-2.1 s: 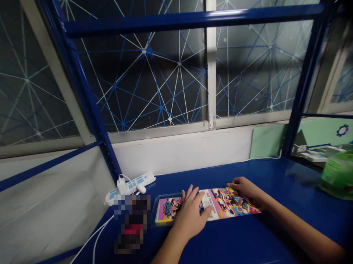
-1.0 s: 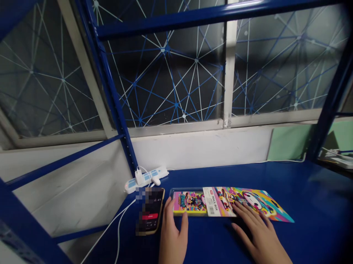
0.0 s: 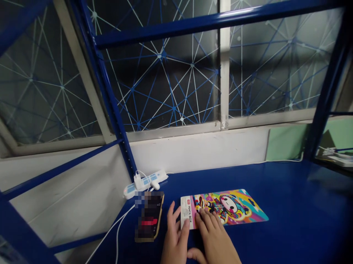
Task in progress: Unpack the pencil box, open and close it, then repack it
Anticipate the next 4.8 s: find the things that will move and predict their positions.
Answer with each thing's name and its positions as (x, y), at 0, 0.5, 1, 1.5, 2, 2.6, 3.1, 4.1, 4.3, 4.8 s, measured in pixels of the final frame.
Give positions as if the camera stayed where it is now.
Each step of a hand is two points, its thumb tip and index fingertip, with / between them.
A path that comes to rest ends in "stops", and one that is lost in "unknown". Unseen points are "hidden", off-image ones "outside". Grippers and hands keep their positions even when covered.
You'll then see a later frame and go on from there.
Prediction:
colorful printed backing card: (222, 209) (220, 210) (221, 214) (222, 213) (231, 231) (231, 240) (224, 241) (219, 195) (220, 198) (226, 213)
green cartoon pencil box: hidden hidden hidden (215, 200) (221, 217) (222, 224) (224, 224) (218, 206) (217, 209) (222, 224)
clear plastic blister tray: hidden hidden hidden hidden (224, 216) (224, 223) (224, 224) (219, 208) (219, 211) (222, 227)
left hand: (183, 218)/(173, 204) (185, 217)/(184, 208) (182, 216)/(177, 205) (182, 214)/(180, 211) (182, 217)/(185, 217) (186, 218)/(182, 234) (188, 222)/(188, 226) (185, 220)/(174, 202) (184, 220)/(174, 204) (174, 215)/(174, 208)
right hand: (188, 253)/(192, 217) (255, 211)/(254, 202) (258, 214)/(258, 212) (257, 218)/(256, 214) (262, 230)/(253, 218) (262, 254)/(246, 214) (255, 237)/(247, 212) (252, 233)/(254, 208) (255, 233)/(260, 207) (261, 227)/(264, 214)

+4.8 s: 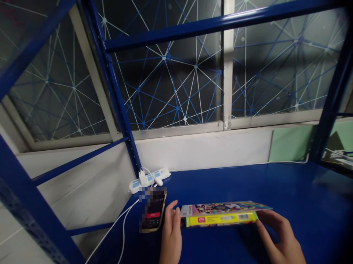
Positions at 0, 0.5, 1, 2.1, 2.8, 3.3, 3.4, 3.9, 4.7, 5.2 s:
colorful printed backing card: (225, 208) (221, 209) (226, 210) (256, 203) (257, 198) (267, 195) (271, 196) (273, 210) (226, 236) (227, 234)
green cartoon pencil box: (221, 219) hidden hidden (208, 211) (203, 203) (206, 199) stops
clear plastic blister tray: (221, 221) hidden hidden (208, 210) (203, 204) (207, 203) (208, 201) (207, 197) stops
left hand: (176, 208)/(176, 203) (184, 211)/(180, 203) (185, 212)/(183, 202) (198, 223)/(202, 211) (198, 221)/(199, 208) (198, 219)/(200, 208) (199, 217)/(201, 206) (199, 194)/(198, 200) (203, 199)/(203, 201) (206, 206)/(209, 196)
right hand: (258, 223)/(262, 211) (255, 221)/(252, 216) (225, 233)/(221, 219) (226, 223)/(225, 209) (236, 212)/(225, 201) (257, 208)/(237, 199) (261, 207)/(241, 198) (269, 233)/(249, 215) outside/(188, 246) outside/(186, 236)

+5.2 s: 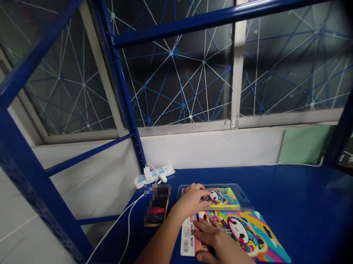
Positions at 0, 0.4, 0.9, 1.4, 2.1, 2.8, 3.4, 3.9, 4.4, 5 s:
colorful printed backing card: (233, 235) (231, 231) (231, 230) (227, 228) stops
green cartoon pencil box: (212, 198) (212, 198) (212, 198) (209, 196) (211, 194) (210, 193) (217, 187) (221, 224) (226, 234) (232, 232)
left hand: (211, 205)/(213, 195) (210, 202)/(212, 195) (212, 201)/(213, 195) (209, 202)/(211, 197) (211, 201)/(205, 185) (210, 198)/(202, 181) (211, 194)/(206, 184) (203, 233)/(212, 226) (216, 252)/(214, 236) (201, 252)/(195, 212)
right hand: (197, 263)/(189, 233) (195, 261)/(189, 229) (196, 259)/(189, 226) (211, 196)/(210, 200) (222, 192)/(222, 185) (220, 187)/(222, 186) (230, 194)/(226, 186) (248, 244)/(243, 233) (258, 259)/(252, 245) (258, 255)/(247, 228)

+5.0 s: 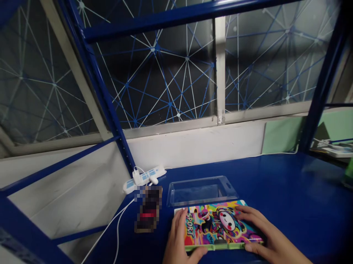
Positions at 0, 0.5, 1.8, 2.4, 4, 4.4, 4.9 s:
green cartoon pencil box: (220, 227) (220, 227) (224, 233) (221, 226) (219, 223) (217, 222) (213, 223)
left hand: (194, 250)/(186, 211) (196, 254)/(180, 208) (195, 237)/(180, 214) (197, 238)/(185, 212) (196, 250)/(182, 206) (194, 248)/(179, 206) (179, 243)/(190, 226)
right hand: (246, 244)/(236, 219) (247, 236)/(238, 216) outside/(243, 228) (244, 216)/(246, 200) (210, 213)/(212, 213) (210, 210)/(211, 210) (225, 247)/(221, 244)

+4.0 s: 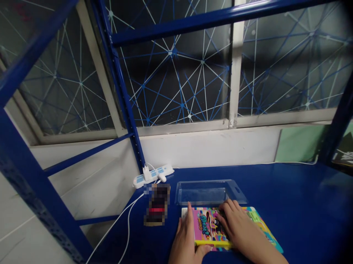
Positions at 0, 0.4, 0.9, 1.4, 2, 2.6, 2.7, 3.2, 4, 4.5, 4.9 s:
green cartoon pencil box: (227, 227) (226, 225) (223, 225) (224, 224) (224, 228) (221, 224) (222, 221) (227, 228) (231, 231) (227, 227) (228, 228)
left hand: (203, 250)/(190, 205) (200, 248)/(187, 205) (189, 240)/(198, 225) (208, 255)/(204, 222) (198, 244)/(190, 208) (198, 236)/(183, 205) (199, 238)/(186, 207) (193, 238)/(197, 219) (198, 236)/(197, 219) (200, 242)/(198, 228) (198, 245)/(192, 207)
right hand: (219, 216)/(220, 216) (219, 212)/(220, 212) (236, 249)/(231, 246) outside/(258, 222) (275, 261)/(258, 222) (256, 225)/(251, 223) (256, 226)/(252, 220) (264, 235)/(260, 215) (262, 237)/(257, 223) (260, 248)/(250, 221) (259, 244)/(248, 220)

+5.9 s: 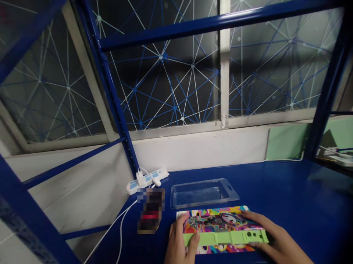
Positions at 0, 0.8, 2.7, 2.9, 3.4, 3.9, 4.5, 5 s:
colorful printed backing card: (218, 226) (218, 226) (265, 230) (283, 202) (286, 200) (276, 201) (267, 201) (244, 203)
green cartoon pencil box: (223, 231) (200, 184) (200, 193) (201, 197) (202, 200) (202, 201) (199, 200) (196, 201)
clear plastic blister tray: (204, 194) (204, 194) (204, 194) (204, 196) (205, 199) (204, 200) (200, 199) (192, 201)
left hand: (192, 233)/(186, 217) (184, 197)/(179, 181) (222, 191)/(214, 179) (225, 202)/(220, 186) (226, 209)/(221, 190) (226, 211)/(221, 190) (228, 204)/(217, 184) (206, 193)/(200, 181)
right hand: (251, 240)/(243, 216) (221, 172)/(217, 170) (270, 244)/(249, 231) (283, 211)/(262, 199) (284, 213)/(264, 200) (271, 212)/(251, 200) (261, 210)/(243, 199) (240, 213)/(222, 197)

